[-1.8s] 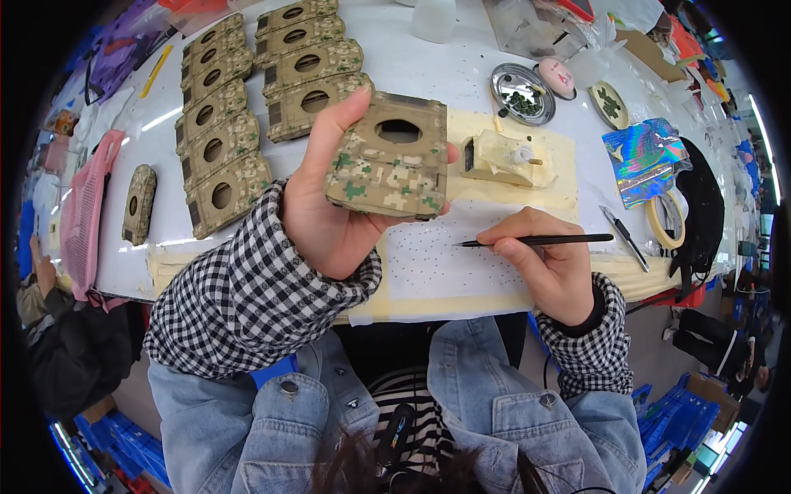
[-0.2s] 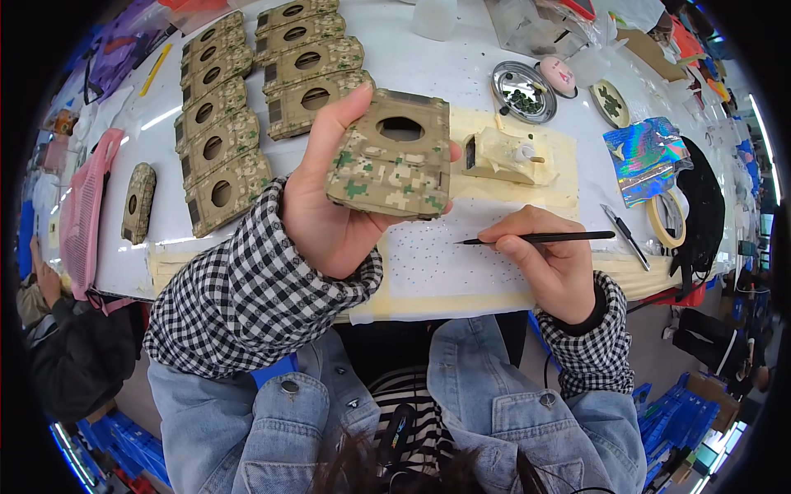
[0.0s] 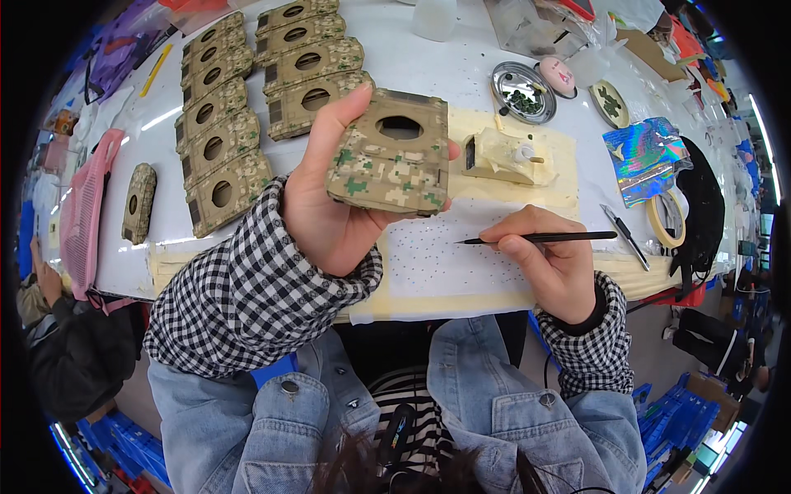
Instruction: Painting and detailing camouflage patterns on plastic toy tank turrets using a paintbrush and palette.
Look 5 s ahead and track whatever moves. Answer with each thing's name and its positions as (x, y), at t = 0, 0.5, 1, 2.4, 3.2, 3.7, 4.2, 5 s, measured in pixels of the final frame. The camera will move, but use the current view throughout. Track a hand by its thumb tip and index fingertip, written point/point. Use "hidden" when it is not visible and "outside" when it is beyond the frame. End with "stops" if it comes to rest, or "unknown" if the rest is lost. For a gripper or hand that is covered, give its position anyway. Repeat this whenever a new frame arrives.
camouflage toy tank hull: (391, 152) (395, 163) (408, 192) stops
black tweezers: (539, 238) (630, 212) (614, 200) (603, 200) (603, 194) (600, 193) stops
left hand: (344, 87)/(431, 110) (369, 97)/(446, 137) (398, 121)/(468, 174) stops
right hand: (502, 244)/(495, 237) (587, 219)/(571, 197) (530, 221)/(509, 201) (516, 230)/(500, 204) (524, 224)/(497, 197) (525, 220)/(497, 197) (528, 213)/(498, 193) (527, 210)/(500, 190)

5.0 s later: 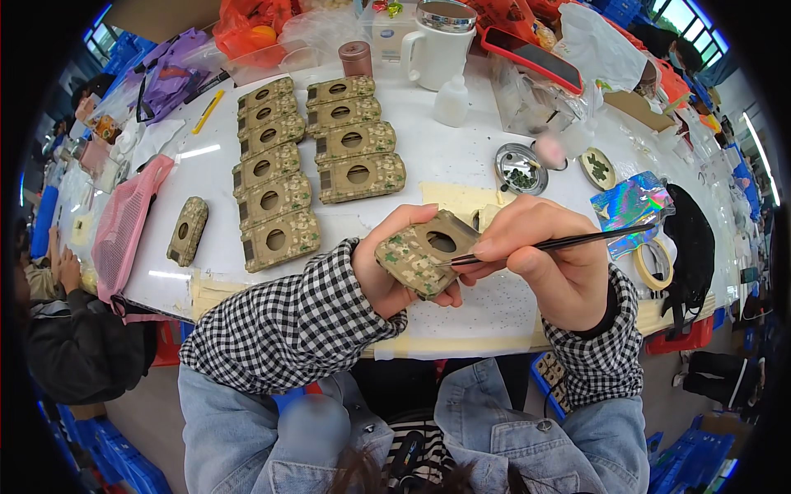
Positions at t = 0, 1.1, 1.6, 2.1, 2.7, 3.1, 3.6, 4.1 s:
camouflage toy tank hull: (426, 254) (427, 254) (423, 249) (419, 228) (429, 218) (433, 223) stops
black tweezers: (551, 245) (553, 243) (567, 237) (561, 242) (569, 236) (562, 245) (558, 249) (558, 251)
left hand: (424, 203)/(472, 244) (423, 202)/(473, 246) (416, 197)/(469, 237) (396, 183)/(451, 209) (386, 174)/(433, 176) (393, 180)/(439, 185) stops
right hand: (504, 262)/(488, 250) (508, 258)/(490, 248) (536, 243)/(511, 226) (533, 250)/(508, 223) (538, 244)/(520, 219) (520, 249)/(509, 228) (510, 252)/(501, 232) (507, 256)/(497, 232)

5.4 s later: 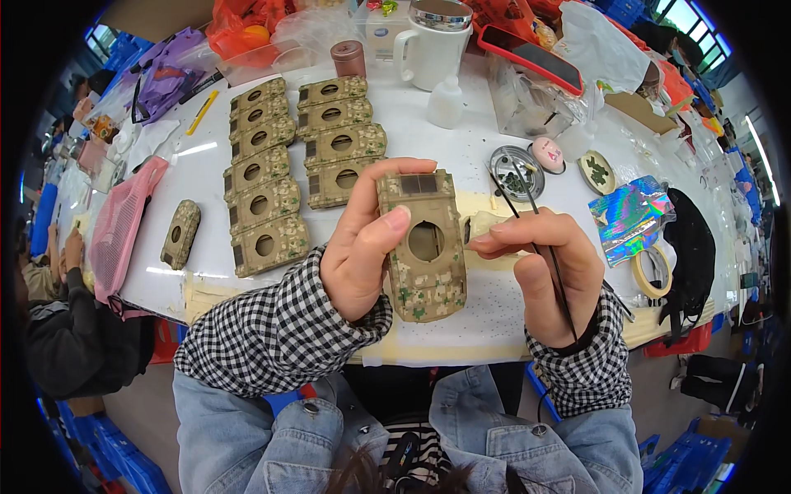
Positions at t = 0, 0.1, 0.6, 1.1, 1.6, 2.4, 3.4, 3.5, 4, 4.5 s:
camouflage toy tank hull: (424, 247) (423, 248) (423, 221) (197, 259) (187, 252) (135, 282) hidden hidden (251, 411) (289, 397)
camouflage toy tank hull: (180, 235) (180, 235) (180, 235) (180, 235) (180, 235) (138, 258) (212, 357) (206, 367) stops
black tweezers: (546, 253) (546, 254) (605, 227) (605, 210) (607, 209) (604, 202) (628, 200) (623, 196) (634, 207) (627, 206)
left hand: (403, 207)/(419, 164) (404, 208)/(420, 165) (393, 187)/(396, 149) (200, 267)/(176, 250) (194, 267)/(164, 249) (154, 289)/(131, 284) (221, 365)/(216, 369) (217, 371)/(212, 375) (256, 420)/(249, 425) (296, 418)/(290, 413)
right hand: (508, 260)/(499, 231) (510, 258)/(500, 232) (580, 209)/(569, 199) (593, 182)/(578, 182) (589, 177)/(578, 178) (590, 169)/(578, 167) (613, 163)/(597, 155) (608, 159)/(592, 150) (616, 169)/(598, 161) (616, 170)/(597, 166)

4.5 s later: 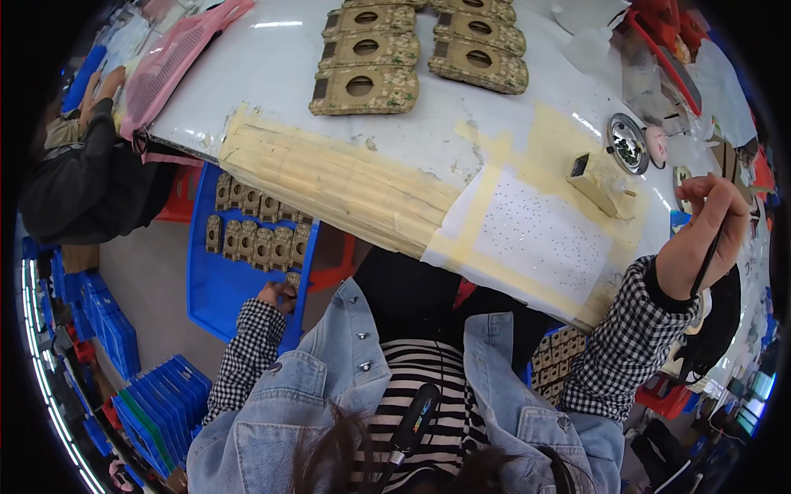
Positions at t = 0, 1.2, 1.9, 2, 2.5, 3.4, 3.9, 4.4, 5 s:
camouflage toy tank hull: (363, 90) (424, 91) (549, 46) (552, 50) (561, 119) (577, 158) (578, 158) (576, 147) (575, 124)
black tweezers: (719, 225) (742, 232) (670, 215) (660, 217) (688, 227) (687, 222) (685, 223) (701, 227) (655, 207)
thin wooden glue stick: (628, 193) (628, 193) (628, 193) (628, 193) (653, 181) (659, 191) (653, 190) (667, 193) (619, 188)
left hand: (291, 305)/(286, 298) (402, 132)/(415, 56) (531, 8)/(552, 18) (527, 5)/(551, 18) (546, 56)/(574, 85) (585, 106)/(581, 119) (587, 105)/(581, 120) (575, 87)/(582, 107) (559, 54)/(577, 84)
right hand: (723, 189)/(707, 176) (740, 192)/(730, 184) (645, 201)/(653, 192) (626, 211)/(641, 193) (661, 198)/(674, 187) (666, 199)/(666, 191) (661, 198)/(664, 191) (682, 199)/(680, 194) (632, 186)/(647, 178)

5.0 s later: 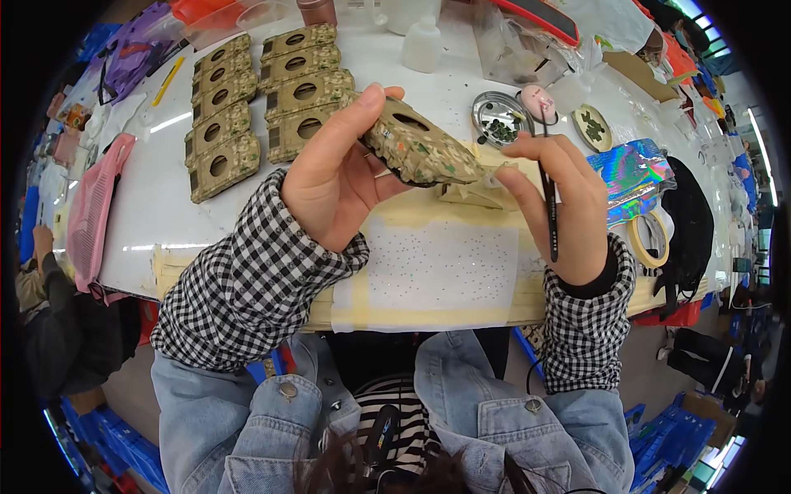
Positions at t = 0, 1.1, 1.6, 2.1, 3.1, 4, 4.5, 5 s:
black tweezers: (546, 179) (499, 244) (496, 243) (496, 243) (495, 243) (498, 242) (499, 239) (501, 235)
right hand: (511, 170)/(525, 153) (465, 259)/(468, 256) (463, 258)/(465, 255) (464, 257)/(466, 255) (463, 256)/(465, 255) (466, 254)/(467, 255) (468, 250)/(469, 253) (471, 244)/(472, 246)

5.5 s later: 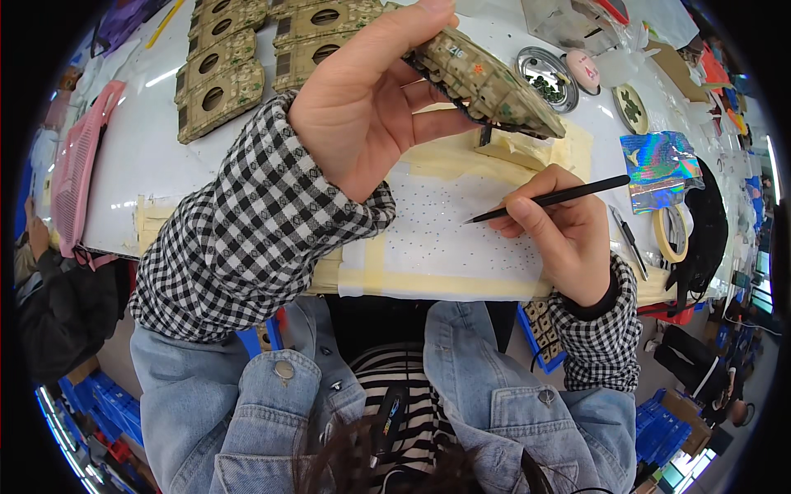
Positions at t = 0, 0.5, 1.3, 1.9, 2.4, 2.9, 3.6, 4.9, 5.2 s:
camouflage toy tank hull: (484, 82) (486, 82) (482, 77) (469, 85) (464, 97) (463, 99) (464, 101) (466, 101) hidden
black tweezers: (548, 200) (541, 202) (549, 201) (706, 165) (675, 164) (670, 168) (671, 164) stops
left hand: (407, 11)/(467, 23) (410, 5)/(469, 21) (406, 4)/(463, 17) (429, 17)/(455, 32) (445, 36)/(456, 38) stops
right hand: (513, 205)/(513, 208) (504, 210)/(504, 213) (516, 206)/(515, 210) (698, 139)/(669, 140) (632, 135)/(617, 134) (625, 143)/(613, 133) (633, 142)/(620, 129) stops

